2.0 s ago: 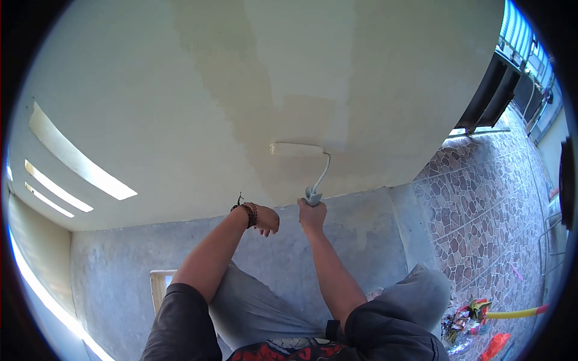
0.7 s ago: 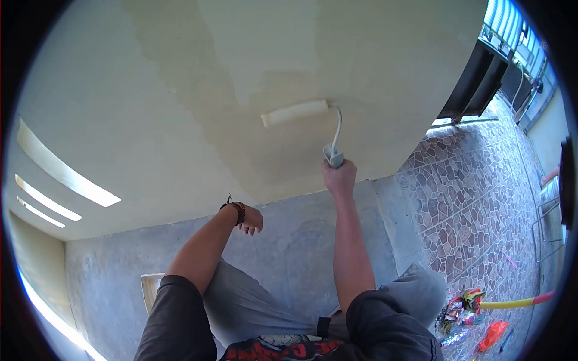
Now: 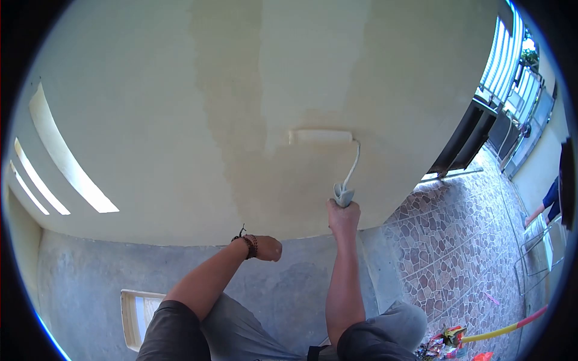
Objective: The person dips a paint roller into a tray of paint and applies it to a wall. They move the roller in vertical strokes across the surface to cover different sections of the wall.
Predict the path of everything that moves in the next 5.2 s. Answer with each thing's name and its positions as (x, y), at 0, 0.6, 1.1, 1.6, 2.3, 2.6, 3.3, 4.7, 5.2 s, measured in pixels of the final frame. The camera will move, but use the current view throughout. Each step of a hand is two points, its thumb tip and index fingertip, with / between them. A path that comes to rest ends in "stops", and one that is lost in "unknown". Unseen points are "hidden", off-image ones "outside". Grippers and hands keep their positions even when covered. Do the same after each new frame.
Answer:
paint roller: (357, 158) (384, 92) (388, 77) (378, 96) (317, 153) (313, 167) (319, 153) (318, 157) (317, 166)
left hand: (275, 260)/(275, 257) (283, 257)/(280, 258) (275, 259)/(273, 260) (264, 263)/(259, 264) (148, 337)/(98, 237) outside/(183, 282) unknown
right hand: (331, 200)/(335, 210) (347, 156)/(350, 169) (352, 137)/(355, 152) (341, 153)/(344, 163) (301, 193)/(296, 206) (300, 202)/(297, 214) (304, 198)/(299, 210) (304, 197)/(299, 206) unknown

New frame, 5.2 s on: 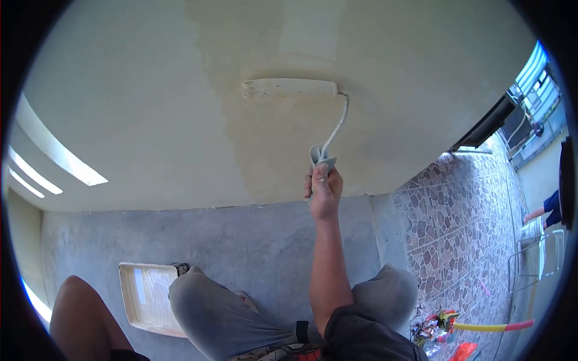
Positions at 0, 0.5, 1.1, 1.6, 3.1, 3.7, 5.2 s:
paint roller: (342, 124) (339, 133) (379, 56) (397, 31) hidden outside (462, 8)

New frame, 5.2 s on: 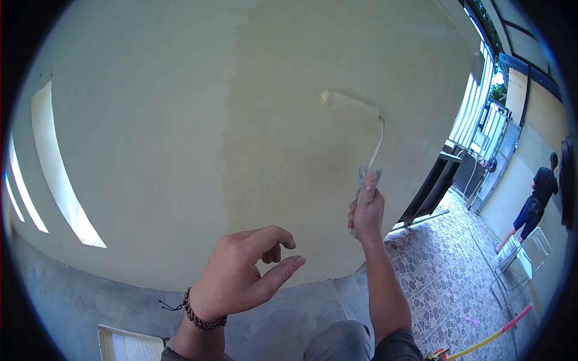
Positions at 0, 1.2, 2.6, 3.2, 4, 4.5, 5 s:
paint roller: (381, 140) (303, 248) (231, 313) (212, 302) outside outside outside
left hand: (299, 262)/(287, 250) (341, 337)/(340, 324) (285, 354)/(283, 346) (236, 346)/(236, 346) (224, 352)/(222, 350) (230, 341)/(227, 334) (227, 341)/(225, 334)
right hand: (371, 174)/(359, 195) (313, 283)/(327, 275) (256, 324)/(265, 316) (235, 334)/(242, 320) (238, 35)/(277, 35) outside outside

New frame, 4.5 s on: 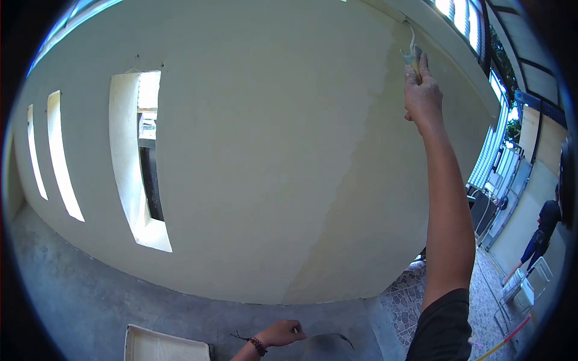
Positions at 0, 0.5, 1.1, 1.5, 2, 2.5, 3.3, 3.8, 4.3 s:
paint roller: (413, 39) (412, 41) (414, 42) (400, 47) (398, 39) (396, 38) (363, 143) (345, 182) (397, 33)
left hand: (306, 335)/(298, 332) (304, 335)/(297, 331) (296, 322)/(290, 319) unknown
right hand: (409, 69)/(425, 59) (406, 77)/(422, 66) (406, 83)/(423, 69) (394, 88)/(413, 71) (393, 80)/(411, 63) (387, 82)/(408, 63) (342, 193)/(371, 171) (325, 238)/(351, 219) (401, 72)/(380, 91)

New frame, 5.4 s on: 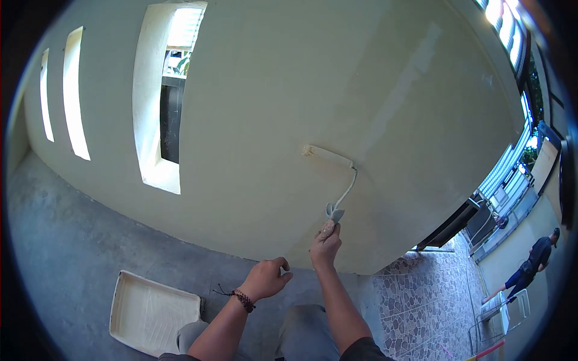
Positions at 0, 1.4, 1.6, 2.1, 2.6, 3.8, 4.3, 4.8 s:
paint roller: (351, 185) (365, 162) (321, 222) (324, 218) (334, 210) (305, 241) (286, 272) (278, 274)
left hand: (291, 275)/(284, 269) (274, 277)/(267, 270) (277, 274)/(270, 267) (257, 269)/(249, 263) (256, 246)/(248, 245) (266, 250)/(258, 249) (266, 247)/(257, 247) (255, 242)/(246, 245)
right hand: (328, 222)/(327, 224) (337, 203)/(331, 208) (307, 252)/(305, 256) (311, 250)/(303, 256) (319, 239)/(307, 247) (297, 264)/(285, 275) (284, 289)/(278, 303) (278, 282)/(275, 298)

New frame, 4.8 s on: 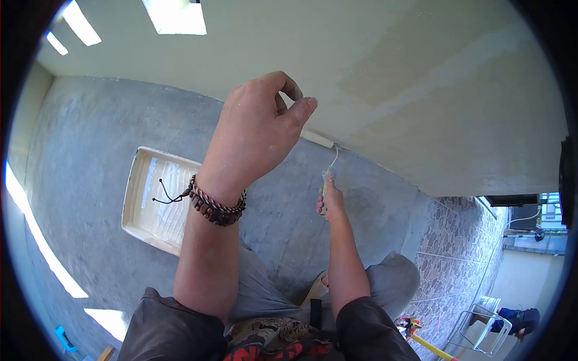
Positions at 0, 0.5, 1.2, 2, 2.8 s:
paint roller: (335, 159) (336, 152) (337, 151) (338, 159) (350, 145)
left hand: (311, 101)/(291, 104) (305, 103)/(286, 106) (309, 112)/(291, 112) (288, 96)/(272, 101) (300, 107)/(284, 109)
right hand: (332, 171)/(322, 191) (332, 165)/(322, 184) (339, 160)/(329, 180) (341, 170)/(334, 188) (354, 156)/(346, 176)

